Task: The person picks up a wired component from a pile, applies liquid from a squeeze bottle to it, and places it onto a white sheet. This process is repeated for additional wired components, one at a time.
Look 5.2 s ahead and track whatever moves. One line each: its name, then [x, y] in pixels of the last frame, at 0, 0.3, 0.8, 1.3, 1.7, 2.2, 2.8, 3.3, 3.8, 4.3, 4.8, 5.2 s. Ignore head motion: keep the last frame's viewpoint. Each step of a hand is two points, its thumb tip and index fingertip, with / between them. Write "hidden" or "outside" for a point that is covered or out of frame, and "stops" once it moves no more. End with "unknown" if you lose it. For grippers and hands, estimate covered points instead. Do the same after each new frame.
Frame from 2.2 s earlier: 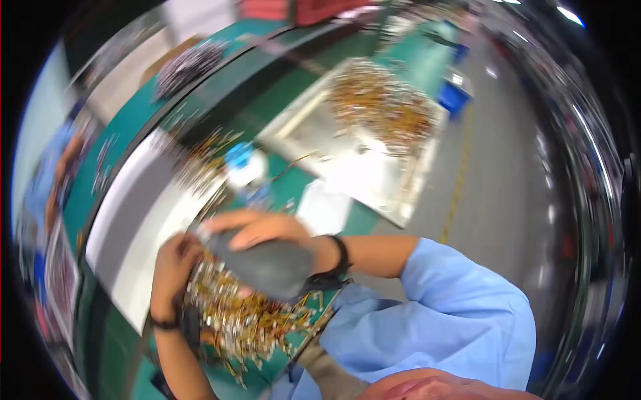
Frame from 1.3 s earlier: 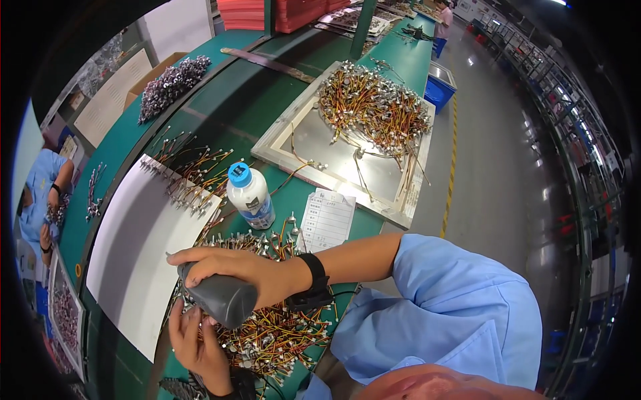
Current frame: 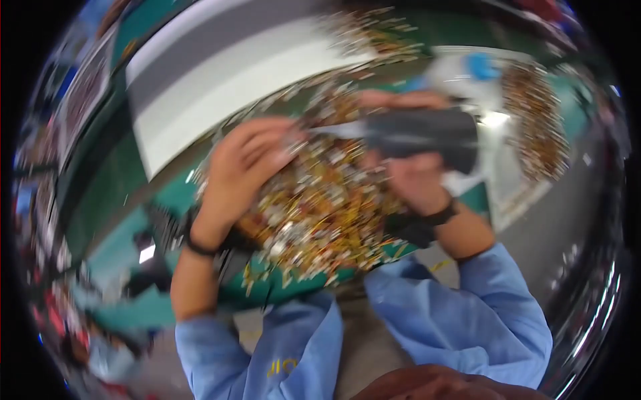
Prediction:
dark grey squeeze bottle: [416, 136] [405, 150] [417, 153] [422, 151] [395, 177] [393, 179] [395, 179] [397, 178] [408, 166] [433, 147] [421, 183] [349, 224]
wired metal component: [298, 140] [299, 166] [301, 166] [307, 190] [305, 195] [303, 197] [300, 198] [299, 198] [302, 192] [176, 223] stops
grey striped cloth: [165, 222] [165, 222] [165, 222] [165, 222] [165, 222] [165, 222] [165, 222] [165, 222] [165, 222] [186, 229] [208, 226] [239, 223]
left hand: [285, 158]/[286, 124] [282, 168]/[288, 141] [275, 169]/[280, 141] [290, 192]/[300, 165] [287, 198]/[294, 177] [287, 199]/[292, 177] [286, 200]/[291, 178] [285, 199]/[292, 176] [285, 198]/[292, 176] [155, 228]/[138, 223] [189, 211]/[199, 198] [220, 207]/[237, 190]
right hand: [427, 156]/[401, 94] [432, 167]/[381, 107] [466, 189]/[397, 110] [473, 176]/[399, 105] [418, 218]/[380, 136] [426, 231]/[378, 145] [415, 229]/[379, 146] [414, 224]/[380, 144] [448, 214]/[393, 132] [480, 177]/[422, 109] [443, 229]/[406, 121] [349, 269]/[323, 197]

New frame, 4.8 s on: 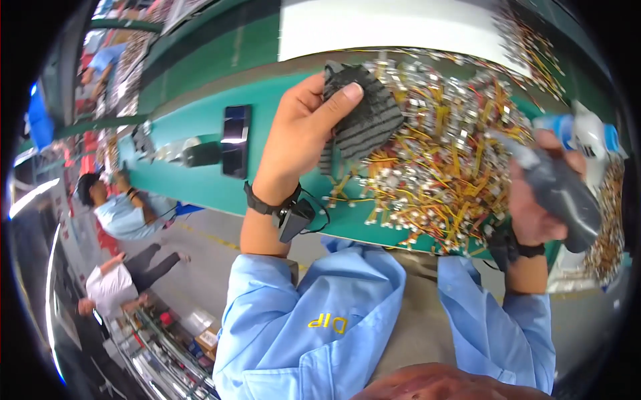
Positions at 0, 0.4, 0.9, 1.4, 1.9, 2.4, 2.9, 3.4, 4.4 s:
dark grey squeeze bottle: [561, 195] [504, 187] [503, 210] [514, 201] [591, 186] [590, 186] [593, 185] [589, 181] [567, 177]
grey striped cloth: [361, 112] [401, 126] [405, 133] [405, 170] [317, 100] stops
left hand: [353, 87]/[364, 83] [394, 100]/[411, 99] [411, 151]/[429, 106] [417, 197]/[436, 166] [240, 109]/[244, 93] [488, 127]/[509, 137] [469, 119]/[485, 116] [448, 158]/[457, 147] [448, 167]/[464, 163]
right hand: [559, 240]/[569, 143] [473, 229]/[501, 152] [484, 235]/[509, 166] [510, 241]/[498, 170] [588, 258]/[597, 153] [594, 218]/[592, 130] [595, 210]/[599, 134] [597, 209]/[592, 129] [590, 218]/[554, 132]

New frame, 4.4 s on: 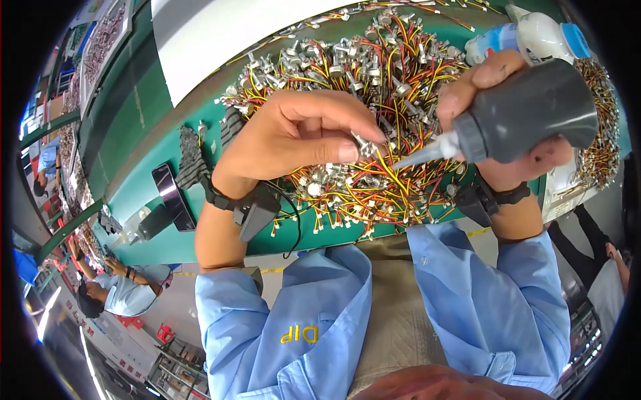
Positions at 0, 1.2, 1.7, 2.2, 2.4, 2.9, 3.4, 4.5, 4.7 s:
dark grey squeeze bottle: [521, 113] [512, 124] [514, 126] [517, 133] [518, 131] [516, 128] [518, 131] stops
wired metal component: [373, 152] [363, 140] stops
left hand: [357, 158]/[375, 145] [347, 141]/[359, 119] [348, 148]/[351, 123] [348, 147]/[356, 124] stops
right hand: [571, 161]/[483, 55] [545, 162]/[465, 60] [539, 164]/[473, 58] [539, 177]/[485, 62] [540, 178]/[484, 63] [542, 172]/[481, 64] [543, 175]/[482, 65] [533, 179]/[479, 72] [534, 184]/[480, 72]

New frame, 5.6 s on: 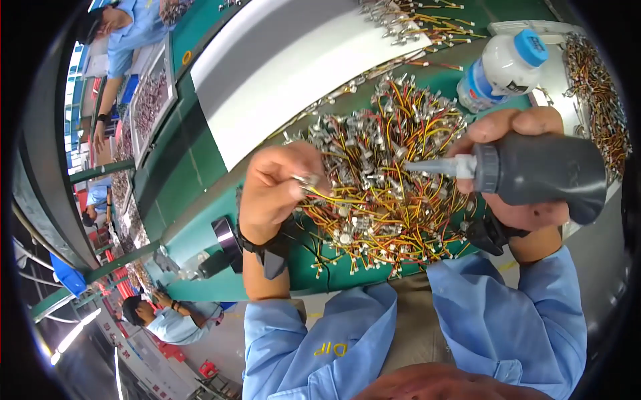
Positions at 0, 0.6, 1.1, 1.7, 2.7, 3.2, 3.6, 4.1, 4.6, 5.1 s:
dark grey squeeze bottle: [536, 170] [582, 153] [568, 153] [540, 150] [515, 149] [510, 143] [511, 148] [506, 146] [497, 140] [472, 175]
wired metal component: [314, 188] outside outside hidden hidden hidden hidden hidden hidden hidden
wired metal component: hidden hidden hidden hidden hidden hidden [378, 178] [350, 173] [386, 176] [381, 195]
left hand: [296, 200]/[308, 173] outside outside [333, 133]/[343, 118] [280, 203]/[282, 191] [370, 178]/[379, 158] [372, 192]/[375, 174] [326, 184]/[330, 172] [373, 191]/[384, 174] [371, 200]/[375, 177]
right hand: [556, 249]/[527, 123] [581, 245]/[581, 108] [571, 235]/[561, 105] [557, 217]/[541, 87] [521, 189]/[522, 60] [517, 175]/[517, 65] [519, 175]/[517, 73] [512, 173]/[514, 77] [546, 176]/[482, 89] [495, 217]/[449, 136]

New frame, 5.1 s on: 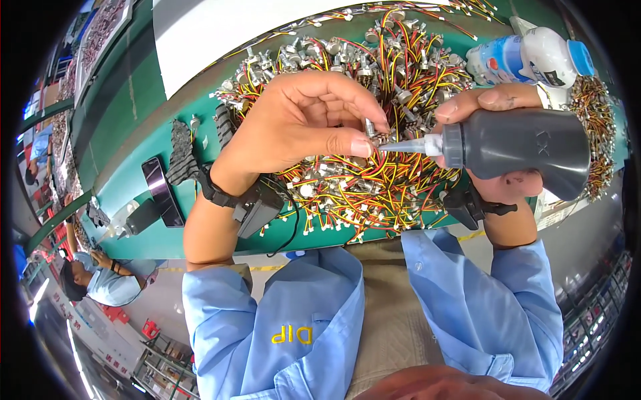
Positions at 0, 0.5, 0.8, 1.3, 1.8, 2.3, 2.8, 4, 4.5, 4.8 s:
dark grey squeeze bottle: [514, 145] [518, 150] [521, 150] [517, 149] [520, 152] [531, 141] [608, 187] [581, 136] [582, 140] [594, 146]
wired metal component: [377, 140] [373, 141] [373, 142] [371, 143] [373, 144] [369, 132] outside hidden hidden hidden
left hand: [362, 145]/[374, 116] [359, 153]/[368, 119] [360, 151]/[372, 118] [357, 149]/[371, 119] [358, 151]/[372, 120] [351, 146]/[363, 112] outside unknown
right hand: [534, 200]/[490, 93] [538, 191]/[493, 82] [531, 220]/[494, 98] [531, 217]/[492, 97] [528, 224]/[499, 106] [534, 210]/[508, 98] [604, 250]/[607, 142] [603, 173]/[554, 75] [609, 185]/[562, 87] [609, 210]/[594, 101]

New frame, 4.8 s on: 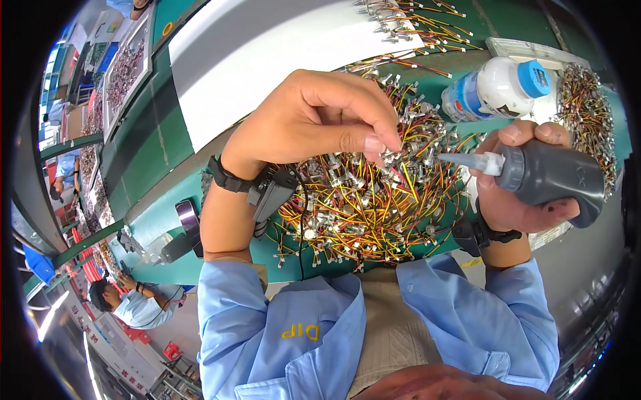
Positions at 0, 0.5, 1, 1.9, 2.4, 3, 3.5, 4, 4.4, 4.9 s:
dark grey squeeze bottle: [548, 174] [566, 179] [561, 167] [544, 172] [533, 168] [530, 171] [532, 182] [357, 155] [330, 184] [380, 179]
wired metal component: [398, 163] outside outside hidden hidden hidden hidden hidden hidden hidden
wired metal component: hidden hidden hidden hidden [362, 71] [288, 133] [257, 225] [314, 185] stops
left hand: [378, 144]/[390, 142] outside outside [323, 113]/[337, 97] [359, 75]/[364, 68] [277, 140]/[288, 126] [232, 229]/[238, 209] [299, 181]/[308, 169] [301, 192]/[305, 173] [298, 185]/[300, 160]
right hand: [574, 232]/[545, 127] [585, 234]/[564, 133] [577, 220]/[550, 126] [565, 241]/[557, 125] [560, 212]/[543, 113] [557, 211]/[534, 116] [554, 240]/[543, 107] [353, 190]/[363, 89] [323, 195]/[312, 141] [424, 252]/[358, 135]

